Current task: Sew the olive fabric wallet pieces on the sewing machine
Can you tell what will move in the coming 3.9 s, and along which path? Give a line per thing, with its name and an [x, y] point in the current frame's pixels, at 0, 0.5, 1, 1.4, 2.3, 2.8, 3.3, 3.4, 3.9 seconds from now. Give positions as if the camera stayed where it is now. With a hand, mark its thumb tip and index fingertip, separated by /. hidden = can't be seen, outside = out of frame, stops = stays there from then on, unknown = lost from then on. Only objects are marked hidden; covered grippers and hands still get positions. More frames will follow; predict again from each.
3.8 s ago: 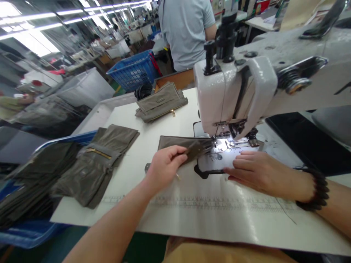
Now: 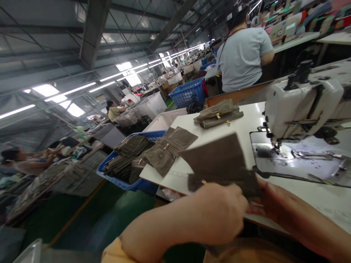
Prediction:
olive zippered wallet piece: [220, 179] [267, 201] [249, 207] [249, 202] [259, 205] [261, 209] [256, 202] stops
left hand: [240, 215]/[231, 214] [245, 202]/[246, 170] [244, 198]/[239, 196] [272, 177]/[267, 170] [271, 181]/[275, 172] [281, 190]/[281, 174] [283, 180]/[277, 175] [281, 176]/[274, 174] [272, 172]/[264, 175]
right hand: [260, 191]/[236, 179] [287, 205]/[267, 182] [295, 198]/[281, 202] [282, 190]/[294, 205] [292, 191]/[288, 201] [288, 189]/[285, 196] [283, 186]/[298, 206] [282, 185]/[300, 206] [281, 183]/[306, 208]

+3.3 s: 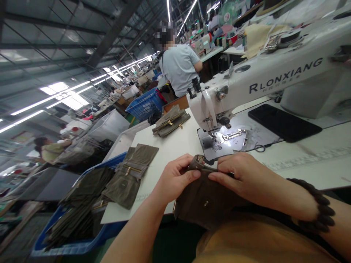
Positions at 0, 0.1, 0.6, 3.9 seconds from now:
olive zippered wallet piece: [204, 195] [204, 195] [204, 195] [197, 169]
left hand: [203, 173]/[205, 168] [202, 170]/[204, 167] [201, 166]/[201, 170] [208, 147]/[208, 151]
right hand: [210, 175]/[223, 185] [210, 174]/[224, 185] [210, 172]/[227, 184] [249, 147]/[237, 150]

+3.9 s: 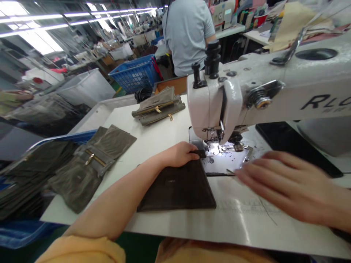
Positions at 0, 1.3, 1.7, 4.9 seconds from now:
olive zippered wallet piece: [177, 183] [180, 173] [190, 166] [183, 156]
left hand: [198, 157]/[196, 161] [192, 143]/[192, 144] unknown
right hand: [257, 187]/[239, 183] [210, 165]/[206, 167] [219, 166]/[216, 168] [244, 178]/[240, 167]

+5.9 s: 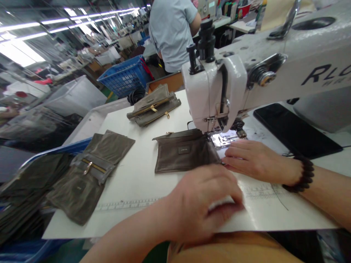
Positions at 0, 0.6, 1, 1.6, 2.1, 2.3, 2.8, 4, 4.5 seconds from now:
olive zippered wallet piece: [185, 152] [184, 148] [185, 150] [183, 144] [183, 143] [183, 143] [183, 143] [182, 134] [181, 135]
left hand: [234, 201]/[227, 194] [211, 158]/[218, 156] [217, 161]/[219, 162] [215, 155]/[217, 155] [215, 158]/[216, 160] [213, 154]/[215, 156] [213, 153]/[216, 156] [212, 146]/[213, 149] [206, 144]/[211, 146]
right hand: [227, 165]/[228, 165] [222, 167]/[223, 167] [223, 171]/[228, 172] [220, 165]/[222, 163] [222, 165]/[224, 165] [222, 161]/[222, 160] [219, 166]/[220, 163] [223, 153]/[213, 147] [221, 146]/[217, 146]

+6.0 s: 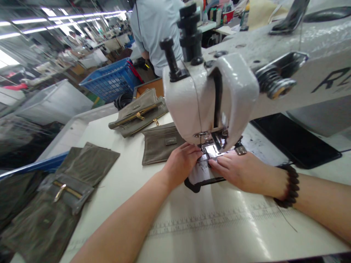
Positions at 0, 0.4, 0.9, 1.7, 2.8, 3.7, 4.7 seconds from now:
olive zippered wallet piece: [171, 142] [171, 142] [170, 144] [198, 205] [196, 205] [197, 211] [190, 174]
left hand: [202, 154]/[204, 156] [201, 151]/[203, 152] [186, 152]/[191, 146] [203, 179]/[206, 163] outside/[228, 253] outside/[236, 262] [213, 221]/[219, 205]
right hand: [219, 166]/[213, 165] [222, 166]/[215, 166] [220, 166]/[214, 165] [218, 174]/[220, 173] outside outside [230, 212]/[235, 222]

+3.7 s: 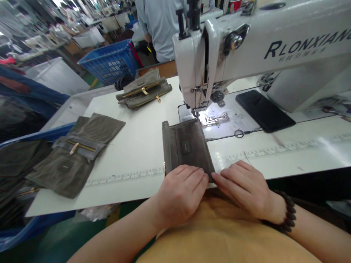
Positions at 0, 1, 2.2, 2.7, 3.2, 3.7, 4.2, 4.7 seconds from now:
olive zippered wallet piece: [187, 150] [184, 134] [178, 112] [176, 108] [176, 106] [181, 144] [177, 144] [177, 142]
left hand: [207, 186]/[210, 177] [198, 159]/[204, 154] [190, 133]/[195, 128] [189, 126]/[192, 122] [188, 123]/[190, 120] [203, 166]/[200, 144] [203, 156]/[201, 141] [201, 153]/[205, 141]
right hand: [222, 183]/[213, 179] [211, 155]/[213, 163] [206, 132]/[200, 129] [205, 131]/[200, 130] [202, 130]/[199, 130] [210, 131]/[203, 133] [215, 151]/[207, 143] [217, 144]/[206, 143]

